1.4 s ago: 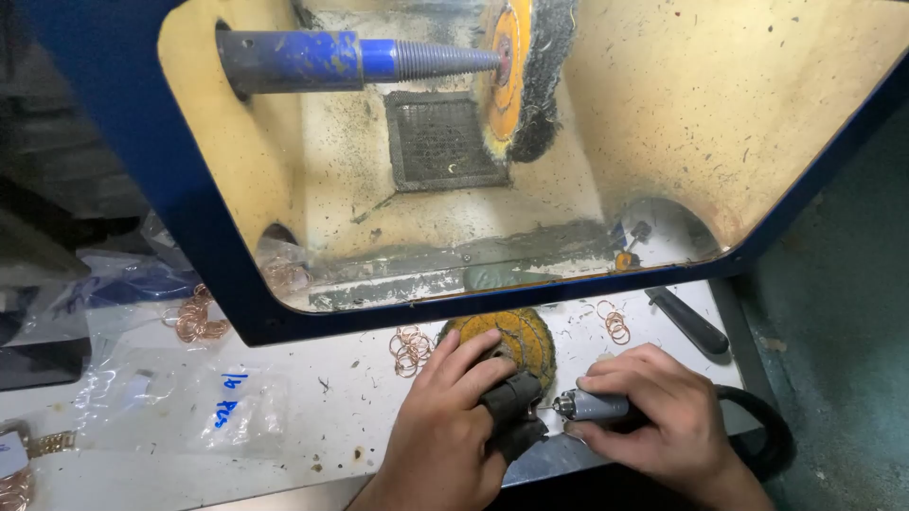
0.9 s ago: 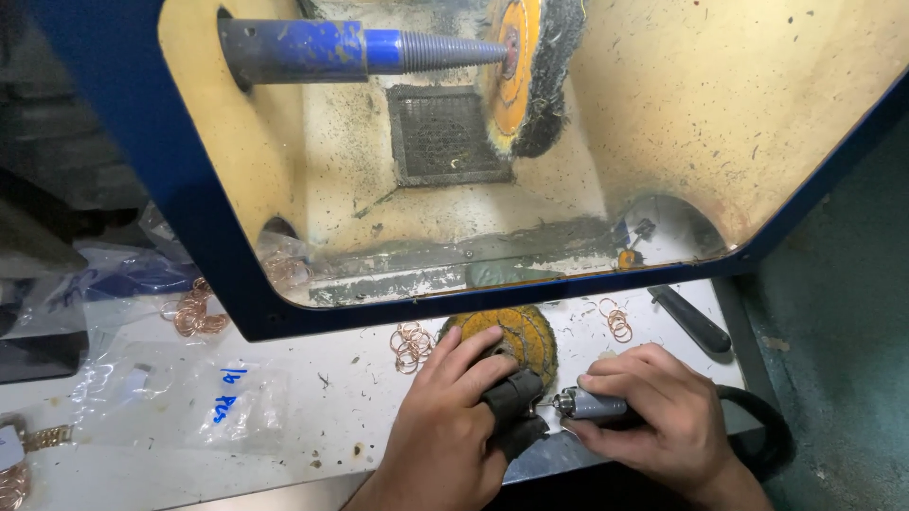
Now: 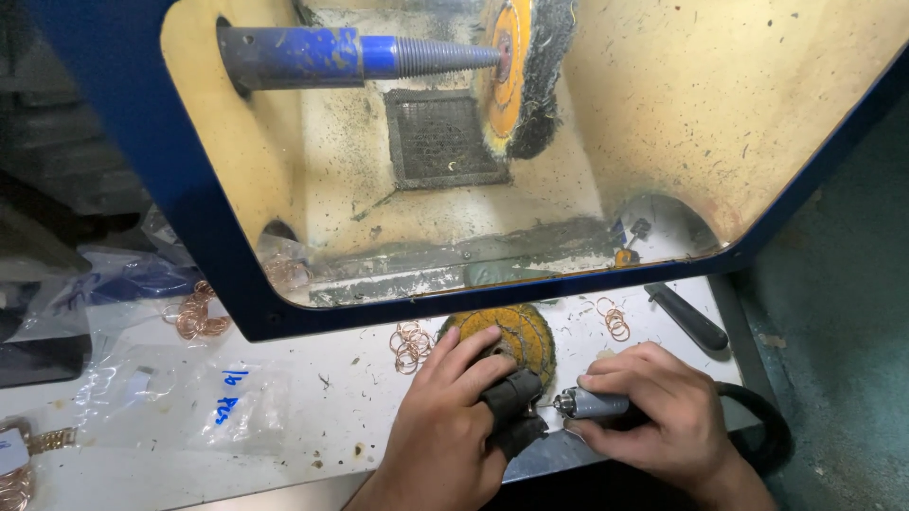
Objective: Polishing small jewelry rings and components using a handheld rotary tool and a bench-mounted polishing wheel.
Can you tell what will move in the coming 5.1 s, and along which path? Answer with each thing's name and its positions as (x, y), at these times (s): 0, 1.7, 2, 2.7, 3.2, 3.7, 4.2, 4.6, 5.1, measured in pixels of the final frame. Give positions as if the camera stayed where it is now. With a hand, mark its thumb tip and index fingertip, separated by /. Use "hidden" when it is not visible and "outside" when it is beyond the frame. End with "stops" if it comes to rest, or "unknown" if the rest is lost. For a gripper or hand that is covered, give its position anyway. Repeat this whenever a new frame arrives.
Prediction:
grey handheld rotary tool: (601, 405) (669, 374) hidden hidden hidden hidden hidden hidden hidden
small copper ring: (619, 331) (619, 331) (619, 331) (619, 331) (623, 331) (627, 332) (508, 386) stops
left hand: (522, 424)/(537, 386) (374, 416)/(338, 362) (360, 429)/(321, 390) (338, 423)/(341, 375) (331, 412)/(338, 373) (351, 439)/(341, 370) (369, 434)/(336, 375) stops
right hand: (564, 417)/(586, 386) (644, 375)/(678, 351) unknown

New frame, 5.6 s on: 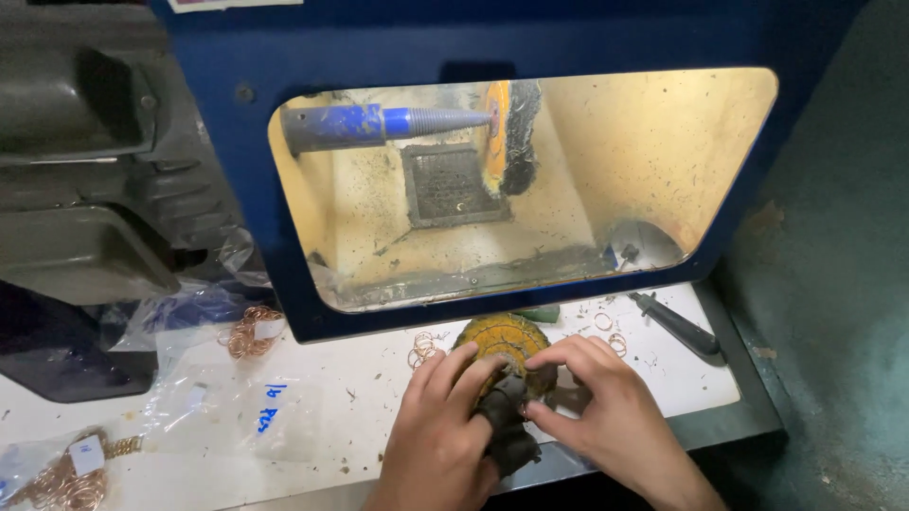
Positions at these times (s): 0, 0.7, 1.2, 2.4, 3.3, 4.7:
small copper ring: (618, 348) (618, 348) (620, 346) (532, 377) (534, 389) hidden
left hand: (497, 448)/(489, 411) (526, 428)/(510, 395) (512, 433)/(513, 392) (496, 454)/(499, 414) (500, 452)/(502, 414) (501, 429)/(505, 412)
right hand: (529, 406)/(528, 371) (618, 359)/(618, 345) (625, 354)/(631, 344) (549, 380)/(541, 362) (538, 387)/(541, 370) (526, 423)/(540, 418)

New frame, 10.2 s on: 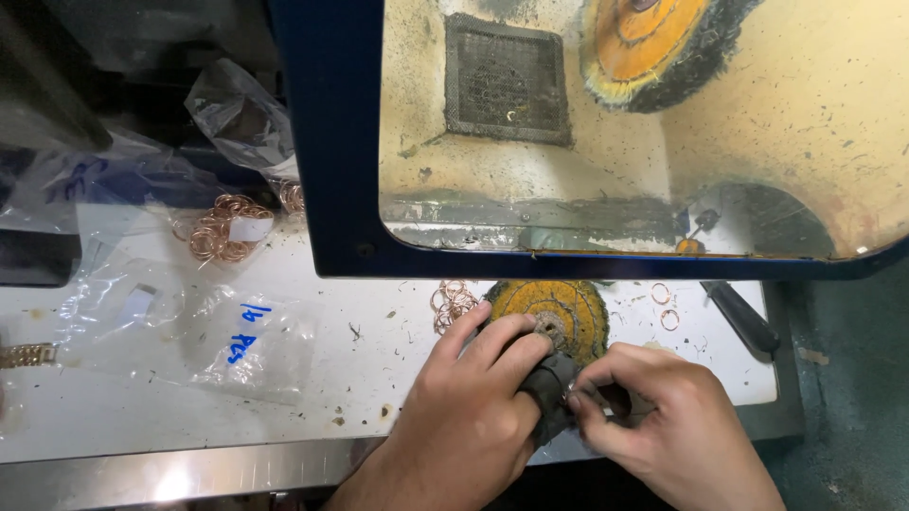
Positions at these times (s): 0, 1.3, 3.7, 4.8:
left hand: (536, 401)/(524, 404) (538, 403)/(529, 402) (574, 417)/(559, 372) (541, 423)/(573, 376)
right hand: (576, 406)/(583, 400) (563, 398)/(585, 399) (638, 467)/(662, 432) (668, 379)/(688, 344)

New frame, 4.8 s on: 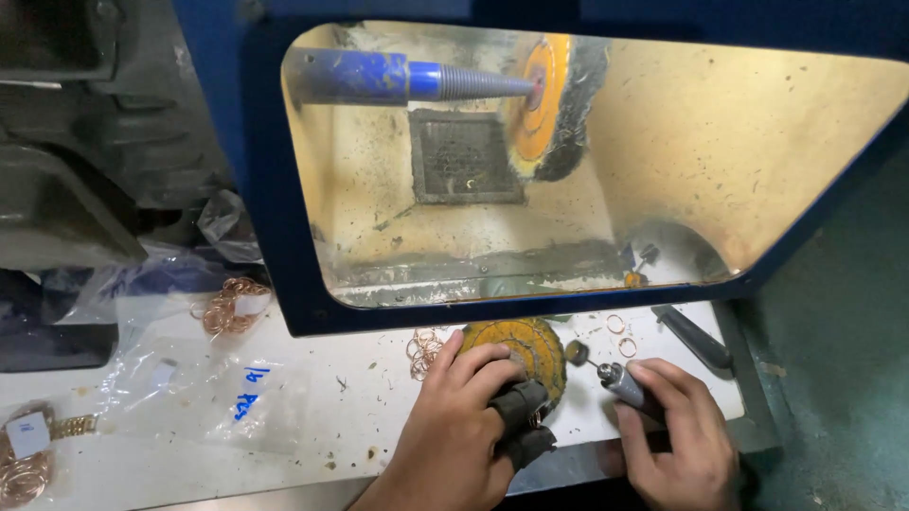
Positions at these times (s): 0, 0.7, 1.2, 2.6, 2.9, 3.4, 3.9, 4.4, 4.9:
grey handheld rotary tool: (628, 386) (601, 417) stops
left hand: (512, 451)/(538, 405) (514, 443)/(545, 395) (512, 447)/(546, 394) (519, 438)/(549, 397) (520, 439)/(548, 396) (529, 435)/(549, 394) (527, 437)/(549, 393) (517, 442)/(550, 395) (527, 434)/(549, 395)
right hand: (626, 401)/(638, 368) (572, 427)/(590, 397) stops

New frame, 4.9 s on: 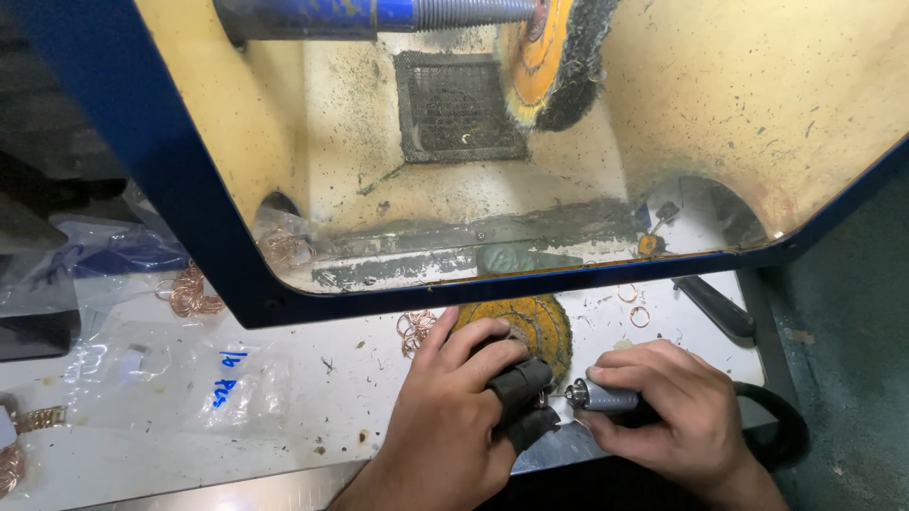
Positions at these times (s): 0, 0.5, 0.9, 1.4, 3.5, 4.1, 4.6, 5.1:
grey handheld rotary tool: (609, 397) (611, 399) (612, 399) (672, 380) hidden hidden hidden hidden
small copper ring: (639, 317) (639, 317) (639, 317) (639, 317) (639, 317) (639, 317) (635, 341) (536, 386)
left hand: (525, 418)/(549, 376) (528, 417)/(549, 378) (524, 419)/(549, 377) (528, 426)/(533, 394) (327, 393)/(340, 355) (347, 400)/(355, 358) (324, 421)/(350, 374) (339, 438)/(346, 373)
right hand: (575, 410)/(597, 378) (577, 414)/(597, 378) (579, 414)/(598, 381) (638, 381)/(675, 357) unknown

